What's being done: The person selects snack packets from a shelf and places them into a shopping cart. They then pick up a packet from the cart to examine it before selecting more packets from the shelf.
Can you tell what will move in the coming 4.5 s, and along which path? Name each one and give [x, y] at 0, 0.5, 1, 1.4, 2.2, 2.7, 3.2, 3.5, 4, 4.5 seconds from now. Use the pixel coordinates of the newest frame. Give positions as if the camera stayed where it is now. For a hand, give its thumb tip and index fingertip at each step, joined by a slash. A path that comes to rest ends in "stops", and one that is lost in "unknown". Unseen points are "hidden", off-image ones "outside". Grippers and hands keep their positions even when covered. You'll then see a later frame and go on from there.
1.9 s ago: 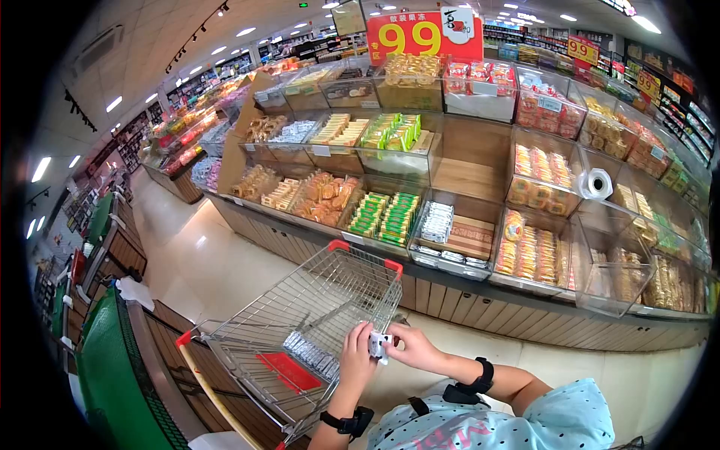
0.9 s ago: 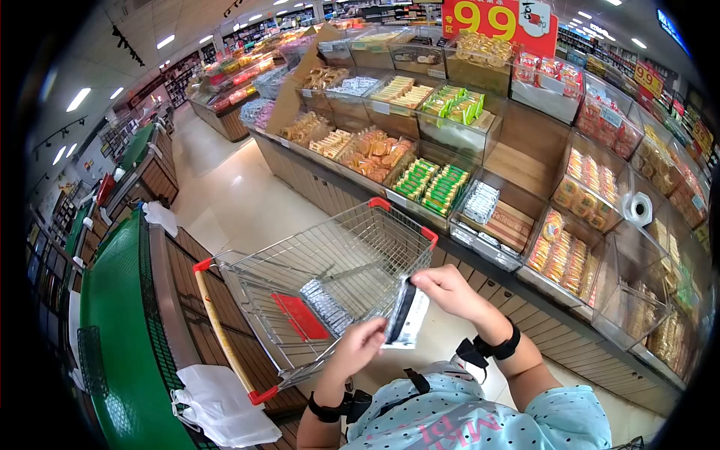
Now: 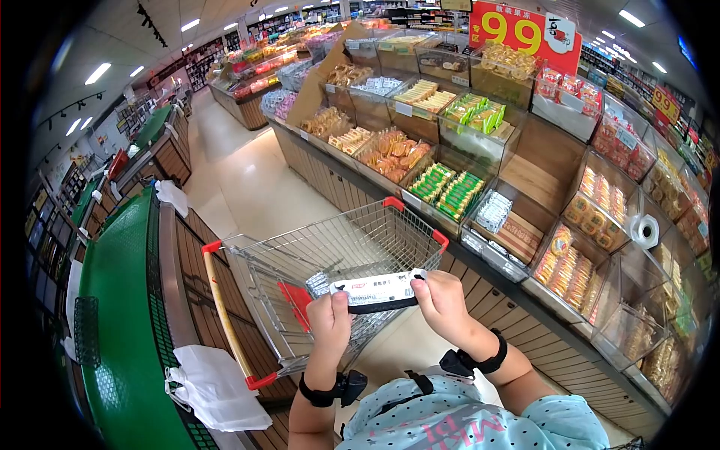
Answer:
white and black snack packet: [378, 292] [377, 299] [403, 281] [445, 260] hidden hidden hidden hidden hidden hidden
left hand: [338, 289]/[349, 307] [340, 297]/[343, 306] [391, 274]/[401, 276] [434, 250]/[452, 260] [483, 225]/[482, 228] [468, 228]/[470, 232] [460, 235]/[463, 239] [450, 244]/[453, 246] [445, 251]/[448, 254] [443, 258]/[445, 259]
right hand: [411, 283]/[418, 291] [408, 292]/[419, 303] [418, 298]/[431, 300] [459, 261]/[464, 255] [495, 224]/[496, 221] [491, 232]/[491, 229] [487, 233]/[489, 231] [493, 227]/[494, 222] [489, 231]/[492, 228] [488, 236]/[488, 233]

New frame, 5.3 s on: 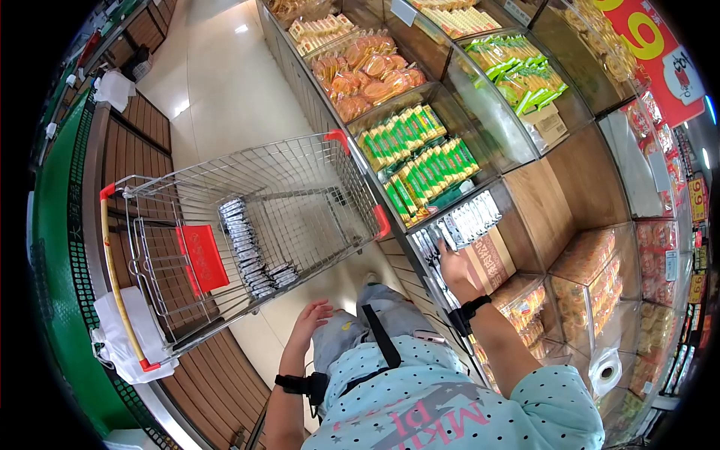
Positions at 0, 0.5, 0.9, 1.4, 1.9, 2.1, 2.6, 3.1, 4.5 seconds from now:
white and black snack packet: hidden [450, 231] [451, 229] [450, 232] hidden hidden hidden hidden [437, 239]
left hand: [320, 307]/[327, 302] [316, 313]/[323, 309] [332, 302]/[338, 297] [335, 302]/[341, 299] [306, 317]/[313, 313] [301, 321]/[308, 316] [314, 308]/[320, 304] [320, 299]/[326, 295] [327, 308]/[332, 304]
right hand: [447, 257]/[444, 241] [453, 247]/[456, 237] [454, 236]/[461, 232] [451, 239]/[459, 235] [451, 259]/[455, 254] [454, 269]/[456, 269] [468, 302]/[468, 298] [452, 260]/[455, 256] [445, 250]/[448, 238]

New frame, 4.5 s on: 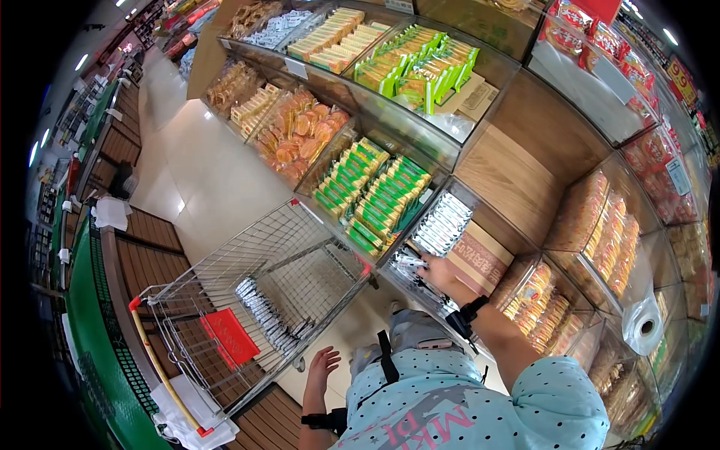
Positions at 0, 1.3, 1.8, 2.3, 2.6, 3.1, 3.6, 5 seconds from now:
white and black snack packet: [409, 261] [427, 278] [486, 253] [484, 231] stops
white and black snack packet: hidden hidden hidden [444, 251] [388, 276] [370, 302] [364, 325] [491, 228]
left hand: [326, 353]/[332, 348] [406, 263]/[411, 244] [411, 259]/[418, 251] [413, 270]/[410, 263] [370, 296]/[363, 291] [364, 304]/[373, 303] [360, 321]/[376, 320] [337, 319]/[341, 316]
right hand: [421, 269]/[421, 256] [442, 288]/[443, 277] [495, 268]/[498, 263] [490, 242]/[497, 245] [487, 236]/[498, 240] [471, 249]/[477, 233] [382, 307]/[376, 305] [479, 236]/[495, 237]

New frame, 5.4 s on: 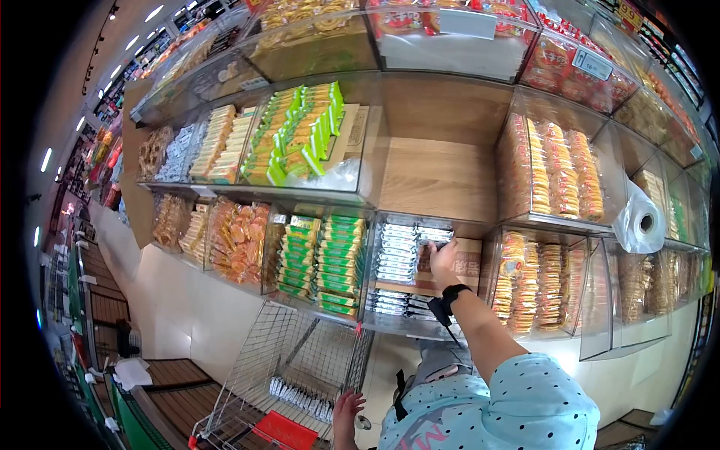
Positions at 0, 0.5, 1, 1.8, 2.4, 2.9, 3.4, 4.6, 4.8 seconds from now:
white and black snack packet: hidden hidden hidden [325, 396] [321, 393] [257, 434] outside hidden hidden
left hand: [348, 397]/[352, 391] [326, 448]/[327, 442] outside outside outside outside outside unknown
right hand: [431, 244]/[453, 237] [382, 358]/[380, 348] outside [330, 401]/[329, 396] [321, 388]/[322, 387] [260, 432]/[259, 429] outside unknown

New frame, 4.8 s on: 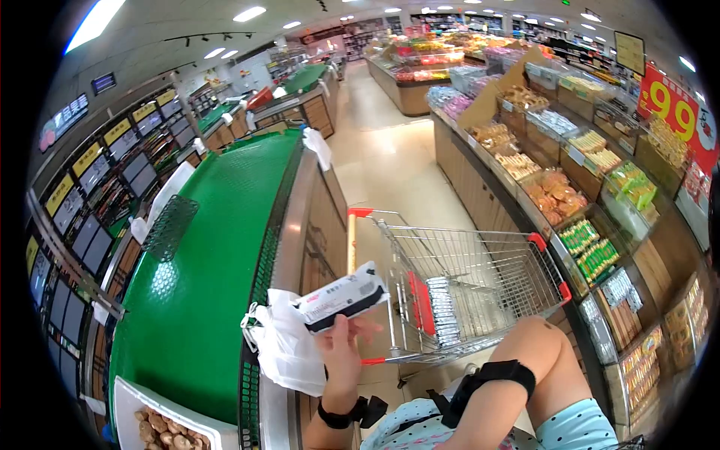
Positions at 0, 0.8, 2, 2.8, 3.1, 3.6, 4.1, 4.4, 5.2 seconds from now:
white and black snack packet: [341, 298] [393, 315] [596, 295] [630, 305] stops
left hand: [337, 313]/[355, 303] [366, 321]/[386, 301] [480, 322]/[481, 322] [533, 308]/[529, 308] [539, 304]/[537, 306] [533, 310]/[531, 312] [488, 312]/[484, 307] [457, 327]/[458, 319] [444, 330]/[441, 326]
right hand: [332, 423]/[308, 404] [411, 329]/[409, 310] [600, 301]/[604, 299] [633, 310]/[637, 308] [633, 310]/[639, 312] [631, 308]/[639, 312] [635, 288]/[646, 279] [554, 273]/[553, 265] [482, 338]/[481, 332]

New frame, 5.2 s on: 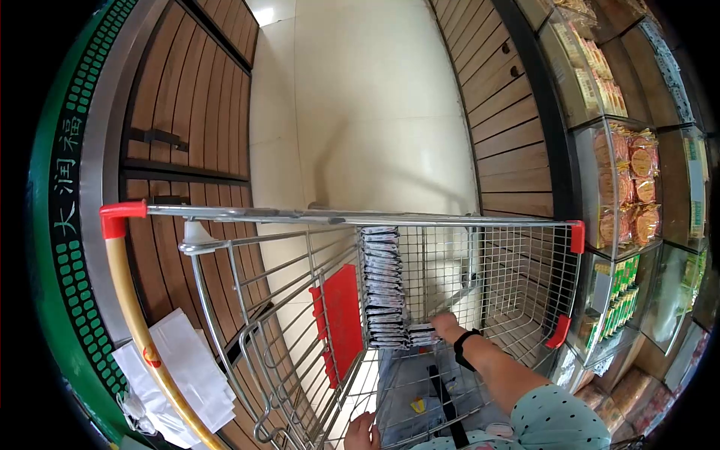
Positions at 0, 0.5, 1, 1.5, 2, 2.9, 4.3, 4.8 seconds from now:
white and black snack packet: [421, 328] [427, 328] [495, 447] outside hidden hidden hidden [618, 439]
left hand: [374, 429]/[371, 417] [384, 434]/[380, 422] outside/[480, 449] outside unknown
right hand: [433, 337]/[435, 322] [439, 335]/[440, 330] [503, 445]/[494, 438] outside unknown

